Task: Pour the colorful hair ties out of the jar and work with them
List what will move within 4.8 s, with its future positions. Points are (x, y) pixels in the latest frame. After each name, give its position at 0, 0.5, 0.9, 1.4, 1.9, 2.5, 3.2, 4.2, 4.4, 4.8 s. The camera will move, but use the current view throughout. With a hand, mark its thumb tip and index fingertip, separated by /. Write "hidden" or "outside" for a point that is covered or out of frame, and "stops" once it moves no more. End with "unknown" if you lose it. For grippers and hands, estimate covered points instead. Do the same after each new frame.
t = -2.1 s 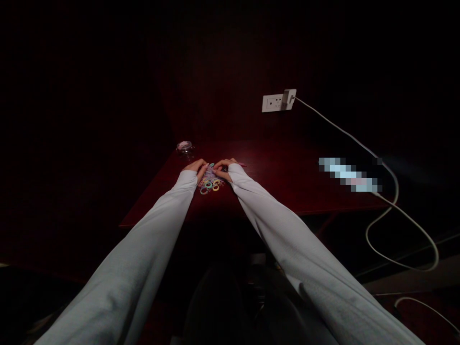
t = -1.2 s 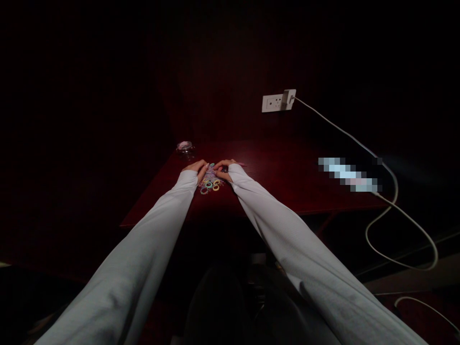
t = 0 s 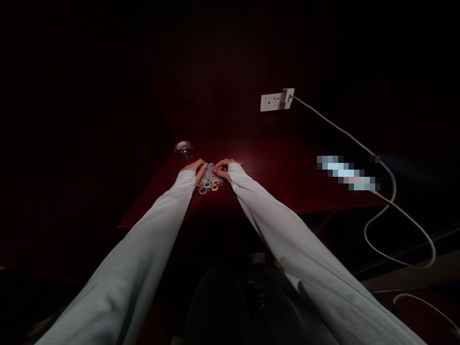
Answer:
thin pink hair tie: (214, 172) (239, 158) (240, 164) hidden hidden hidden hidden hidden hidden hidden
right hand: (214, 171)/(213, 170) (242, 160)/(242, 161) (241, 163)/(244, 163) (219, 168)/(217, 168) (208, 176)/(207, 170) (210, 175)/(208, 170) (215, 172)/(212, 170) (210, 170)/(210, 169) stops

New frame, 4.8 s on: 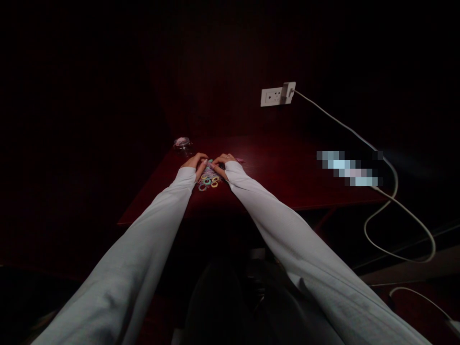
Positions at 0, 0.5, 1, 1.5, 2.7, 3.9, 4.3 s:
thin pink hair tie: hidden hidden (213, 169) (211, 167) (218, 159) (238, 160) hidden
right hand: (210, 165)/(210, 166) (210, 167)/(209, 167) (211, 171)/(210, 170) (209, 167)/(210, 167) (217, 156)/(219, 163) (240, 156)/(241, 161) (228, 155)/(226, 157)

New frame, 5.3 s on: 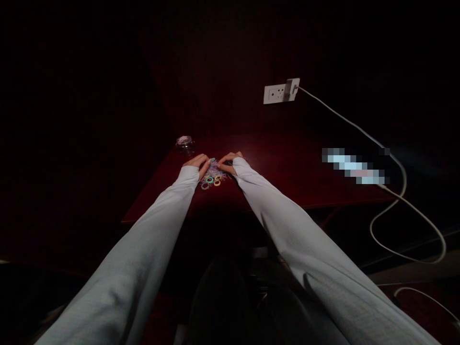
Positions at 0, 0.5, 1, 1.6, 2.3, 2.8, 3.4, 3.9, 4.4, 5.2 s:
thin pink hair tie: hidden (216, 166) (215, 166) (241, 147) (241, 157) hidden hidden hidden hidden hidden
thin pink hair tie: hidden hidden hidden hidden hidden hidden (211, 164) (230, 149) (242, 156) hidden
left hand: (210, 159)/(208, 165) (209, 160)/(208, 165) (209, 160)/(208, 166) (209, 158)/(207, 166) (209, 160)/(207, 165) (209, 159)/(208, 165) (210, 162)/(209, 165) (208, 160)/(208, 165) (209, 160)/(209, 165) (214, 170)/(207, 160)
right hand: (212, 164)/(216, 165) (211, 165)/(215, 166) (211, 165)/(214, 166) (244, 148)/(243, 153) (246, 154)/(248, 159) (222, 153)/(223, 156) (210, 162)/(212, 164) (234, 146)/(233, 150) (246, 149)/(246, 156) (249, 149)/(248, 153)

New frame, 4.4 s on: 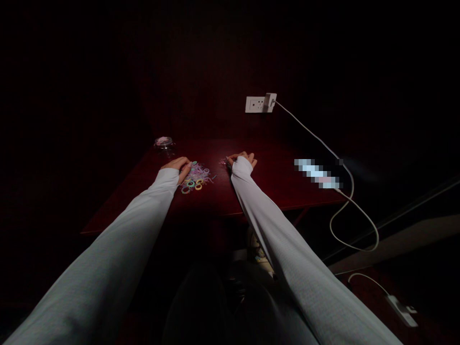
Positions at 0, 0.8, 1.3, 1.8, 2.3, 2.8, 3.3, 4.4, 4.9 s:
thin pink hair tie: hidden hidden hidden hidden hidden hidden (198, 168) (210, 156) (225, 153)
left hand: (190, 163)/(190, 168) (195, 173)/(189, 163) (196, 172)/(191, 165) (193, 172)/(192, 168) (193, 168)/(191, 167) (192, 166)/(191, 166) stops
right hand: (228, 153)/(228, 160) (231, 153)/(229, 157) (212, 156)/(211, 159) (201, 166)/(200, 166) (201, 169)/(199, 167) (199, 174)/(198, 168) (198, 169)/(198, 170) (212, 155)/(212, 157) (226, 152)/(226, 157)

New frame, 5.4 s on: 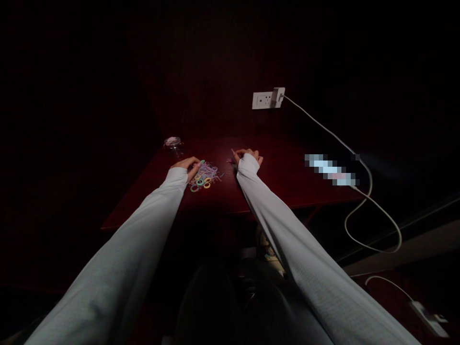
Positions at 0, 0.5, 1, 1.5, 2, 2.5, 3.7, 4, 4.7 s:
left hand: (199, 164)/(199, 165) (193, 160)/(195, 160) (205, 175)/(201, 163) (201, 172)/(200, 165) (200, 167)/(198, 164) (197, 165)/(198, 161) (196, 163)/(198, 161) (196, 163)/(197, 155) (200, 164)/(198, 162)
right hand: (233, 151)/(234, 155) (218, 157)/(218, 157) (211, 166)/(210, 165) (211, 168)/(210, 166) (212, 171)/(209, 167) (209, 171)/(208, 169) (208, 166)/(207, 167) stops

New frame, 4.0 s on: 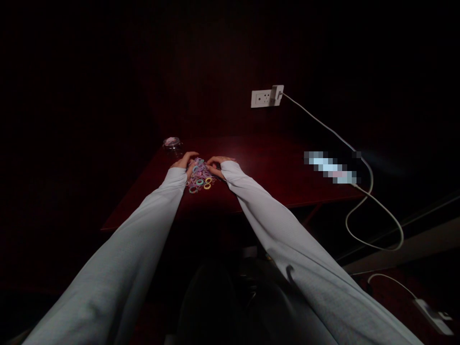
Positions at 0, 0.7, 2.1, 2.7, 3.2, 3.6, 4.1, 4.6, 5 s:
thin pink hair tie: hidden hidden (209, 166) (210, 161) (212, 159) (212, 159) (218, 155) (234, 159) (231, 160)
left hand: (195, 163)/(196, 155) (199, 164)/(197, 162) (198, 164)/(197, 167) (195, 159)/(199, 165) (188, 157)/(193, 161) (198, 167)/(193, 168) (197, 163)/(194, 170) stops
right hand: (206, 166)/(205, 166) (206, 166)/(205, 165) (209, 169)/(208, 169) (209, 163)/(208, 164) (211, 161)/(211, 163) (211, 161)/(211, 163) (218, 155)/(218, 158) (238, 152)/(237, 157) (234, 155)/(234, 158)

